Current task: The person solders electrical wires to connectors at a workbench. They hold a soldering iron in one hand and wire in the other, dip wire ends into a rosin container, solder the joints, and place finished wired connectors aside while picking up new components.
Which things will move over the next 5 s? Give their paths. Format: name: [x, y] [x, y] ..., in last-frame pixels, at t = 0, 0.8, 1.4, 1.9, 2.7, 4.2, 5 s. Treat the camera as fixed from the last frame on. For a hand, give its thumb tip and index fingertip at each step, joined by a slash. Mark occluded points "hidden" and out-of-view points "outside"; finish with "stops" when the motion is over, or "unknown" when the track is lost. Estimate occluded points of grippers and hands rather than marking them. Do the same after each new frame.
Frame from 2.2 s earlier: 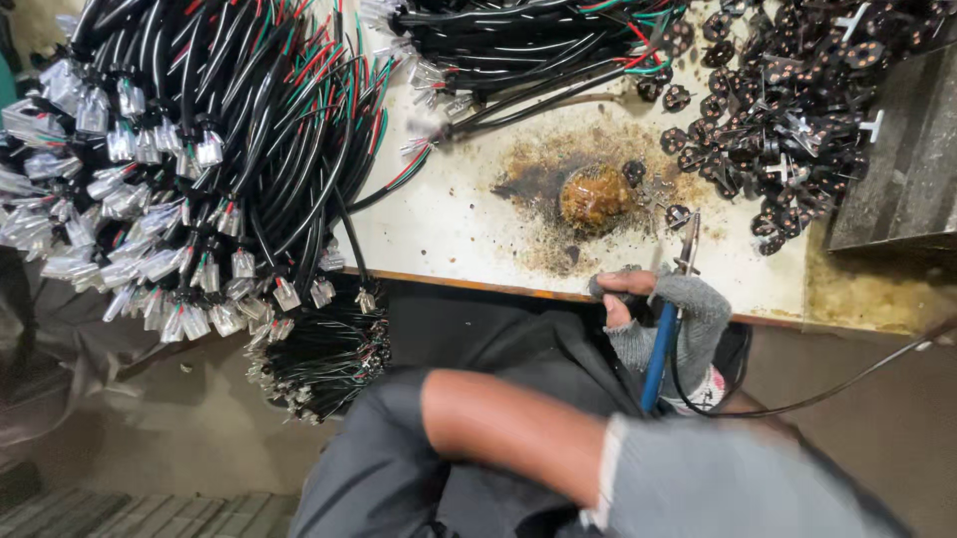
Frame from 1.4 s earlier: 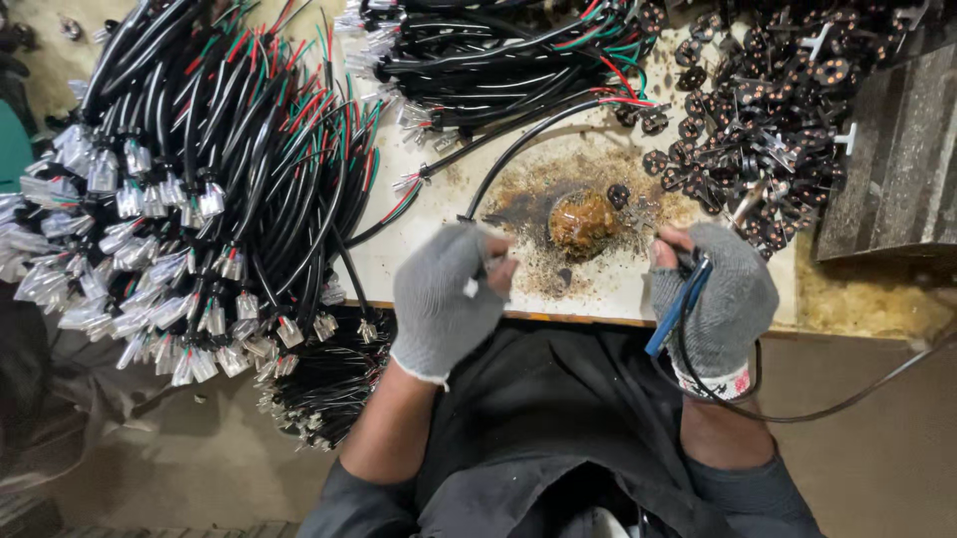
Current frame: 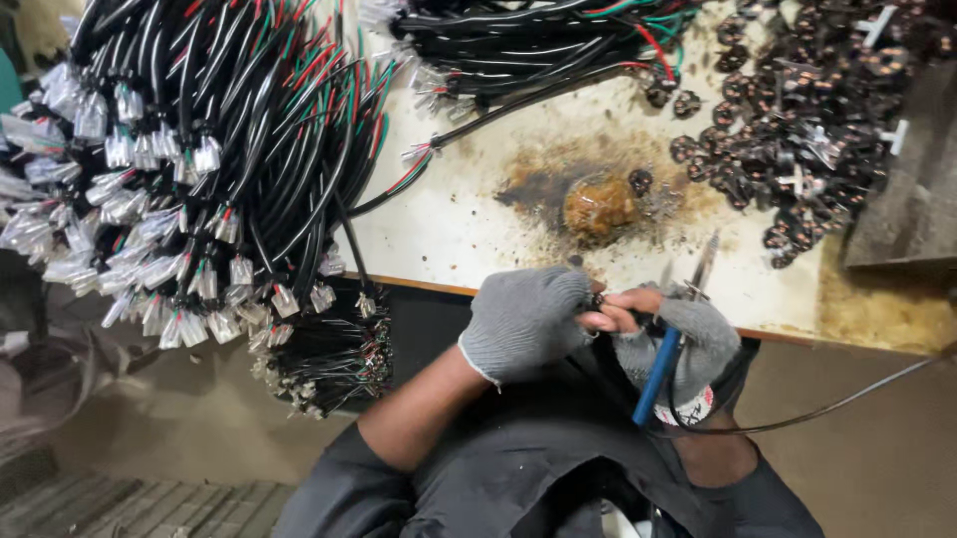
blue-handled soldering iron: [676, 329] [670, 334] [664, 312] [655, 309] [683, 334] [691, 344] [691, 335]
black cable with red and green wires: hidden hidden hidden [344, 208] [579, 332] [568, 329] [570, 332]
small round black connector: [595, 299] [567, 322] [591, 292] [589, 283] [585, 298] stops
left hand: [603, 321]/[590, 295] [557, 329]/[567, 327] [557, 312]/[552, 281] [382, 228]/[349, 217] [578, 347]/[576, 332] [583, 336]/[574, 319] [583, 345]/[576, 323]
right hand: [605, 307]/[621, 312] [619, 319]/[628, 299] [600, 289]/[617, 292] [591, 290]/[623, 287] [601, 334]/[666, 309] [606, 352]/[685, 328] [609, 336]/[664, 310]

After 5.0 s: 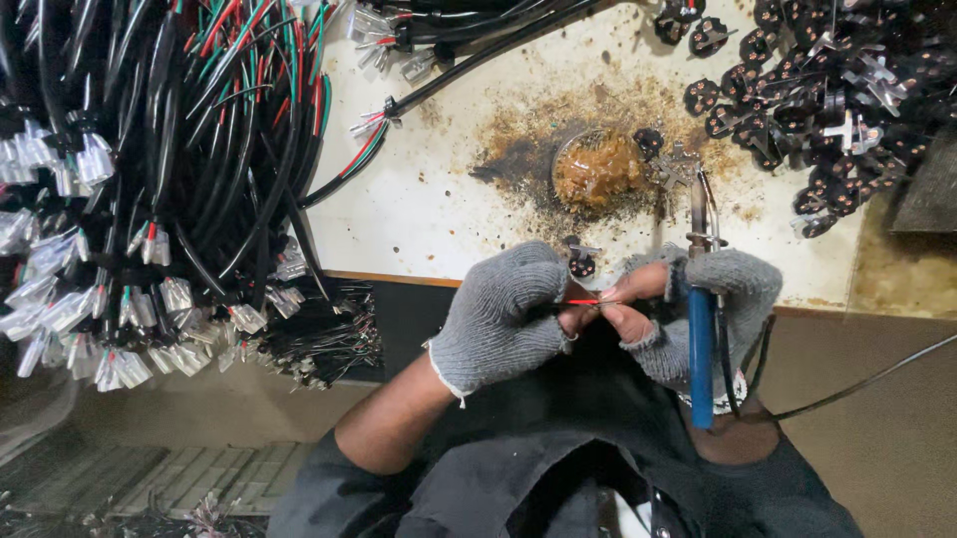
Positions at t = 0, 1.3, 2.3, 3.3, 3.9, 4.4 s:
blue-handled soldering iron: [700, 299] [653, 293] [674, 369] [662, 363] [654, 366] [674, 346]
black cable with red and green wires: [565, 303] [508, 263] [565, 292] [569, 285] [570, 286] [571, 275]
left hand: [580, 318]/[571, 295] [552, 242]/[534, 239] [572, 305]/[562, 280] [577, 300]/[566, 267] [579, 301]/[566, 269] [578, 287]/[568, 260]
right hand: [609, 303]/[670, 272] [581, 271]/[611, 271] [684, 372]/[677, 328] [634, 343]/[630, 325] [621, 354]/[619, 333] [634, 318]/[646, 301]

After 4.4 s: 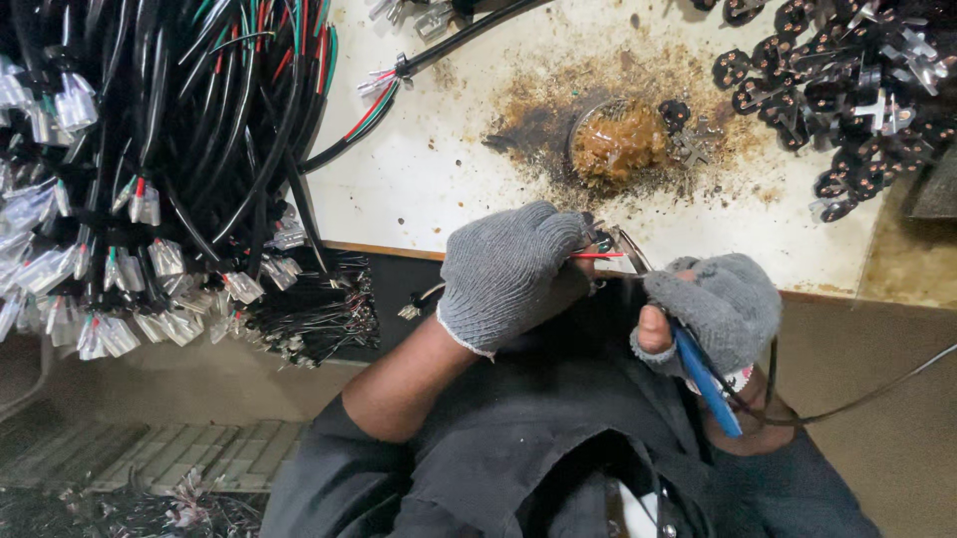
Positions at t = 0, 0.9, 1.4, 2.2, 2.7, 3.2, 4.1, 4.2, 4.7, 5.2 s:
blue-handled soldering iron: [677, 332] [712, 282] [702, 269] [712, 295] [706, 348] [722, 272] [737, 242] [738, 241] [726, 282] [713, 301]
black cable with red and green wires: [576, 257] [581, 265] [582, 257] [583, 288] [575, 296] [511, 164] [516, 140] [520, 137] [528, 279] [572, 292]
small round black connector: [601, 241] [600, 247] [600, 242] [605, 250] [582, 239] [529, 103] [532, 80] [536, 82] [577, 175] [614, 258]
left hand: [583, 269]/[575, 241] [589, 277]/[576, 251] [594, 268]/[576, 246] [566, 312]/[589, 279] [597, 314]/[572, 303] [555, 164]/[535, 163] [557, 147]/[535, 147] [556, 145]/[536, 139] [550, 281]/[527, 272] [594, 314]/[575, 313]
right hand: [638, 302]/[651, 286] [662, 272]/[665, 252] [605, 267]/[631, 262] [608, 294]/[634, 281] [611, 308]/[626, 302] [636, 261]/[648, 249] [651, 219]/[734, 201] [650, 221]/[735, 207] [616, 279]/[685, 241] [611, 279]/[639, 254]

